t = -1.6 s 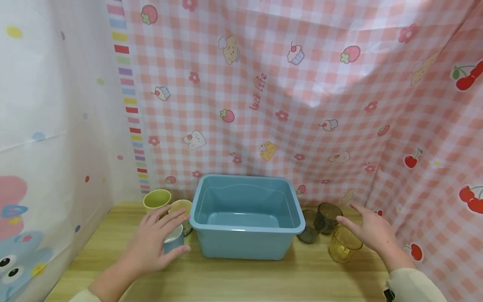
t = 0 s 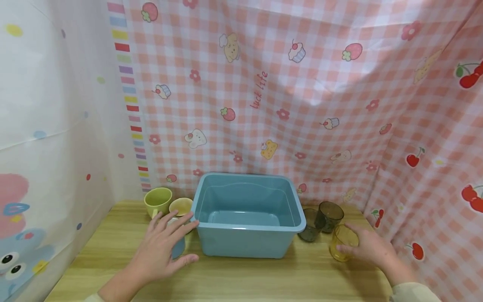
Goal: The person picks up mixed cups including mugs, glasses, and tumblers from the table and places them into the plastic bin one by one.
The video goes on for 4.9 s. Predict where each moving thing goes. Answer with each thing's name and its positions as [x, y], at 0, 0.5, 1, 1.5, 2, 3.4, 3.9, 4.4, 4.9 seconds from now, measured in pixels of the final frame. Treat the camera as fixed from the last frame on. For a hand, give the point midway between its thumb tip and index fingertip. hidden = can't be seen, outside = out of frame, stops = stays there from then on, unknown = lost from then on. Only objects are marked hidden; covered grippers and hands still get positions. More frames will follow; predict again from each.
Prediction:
yellow transparent cup: [344, 243] [344, 243] [345, 243] [347, 243] [349, 242] [346, 224] [346, 219] [343, 212] [340, 206]
right hand: [335, 231] [336, 231] [339, 228] [340, 227] [342, 226] [337, 214] [337, 209] [335, 201] [333, 196]

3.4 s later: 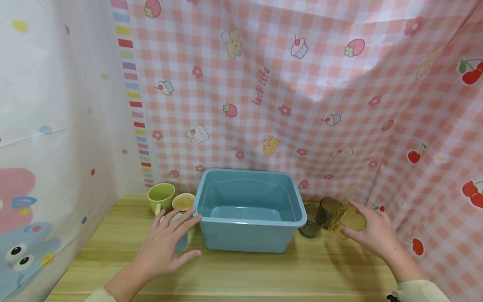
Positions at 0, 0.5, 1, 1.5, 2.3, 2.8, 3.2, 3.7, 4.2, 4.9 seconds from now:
yellow transparent cup: [347, 220] [347, 215] [344, 208] [341, 202] [336, 193] [326, 187] [320, 183] [312, 180] [301, 177] [281, 178]
right hand: [338, 210] [338, 204] [337, 197] [334, 192] [331, 183] [322, 178] [315, 177] [306, 174] [294, 173] [274, 173]

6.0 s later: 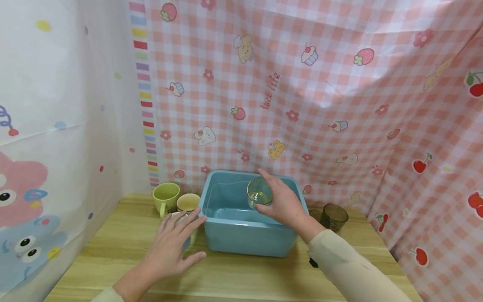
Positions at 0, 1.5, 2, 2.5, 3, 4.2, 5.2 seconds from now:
yellow transparent cup: [260, 194] [233, 206] [226, 210] [223, 214] [223, 214] hidden [224, 218]
right hand: [255, 185] [230, 198] [225, 201] [225, 205] [224, 207] unknown

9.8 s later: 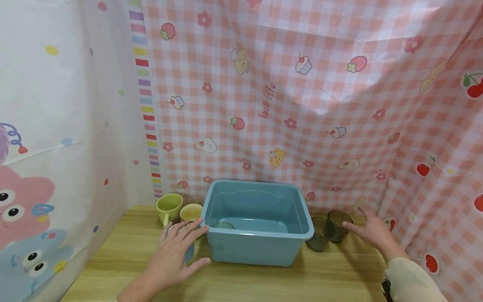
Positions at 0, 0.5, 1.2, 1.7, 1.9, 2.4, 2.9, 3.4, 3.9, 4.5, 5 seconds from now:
dark smoky transparent tumbler: [337, 226] [337, 226] [338, 225] [337, 226] [337, 226] [337, 225] [336, 225] [334, 225] [336, 226] [347, 228] [352, 228]
right hand: [346, 210] [343, 212] [340, 213] [338, 214] [337, 214] [334, 212] [332, 213] [328, 213] [330, 213] [340, 212] [345, 212]

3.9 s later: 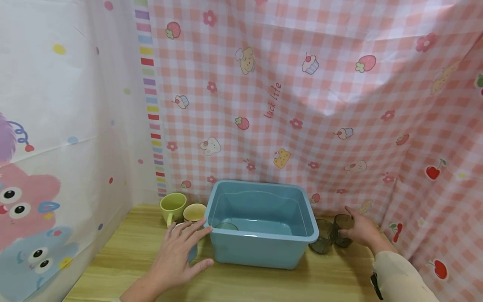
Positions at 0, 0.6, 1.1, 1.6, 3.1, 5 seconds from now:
dark smoky transparent tumbler: [343, 230] [353, 231] [358, 230] [363, 229] [372, 220] [351, 204]
right hand: [336, 215] [345, 215] [351, 214] [357, 213] [369, 204] [353, 190]

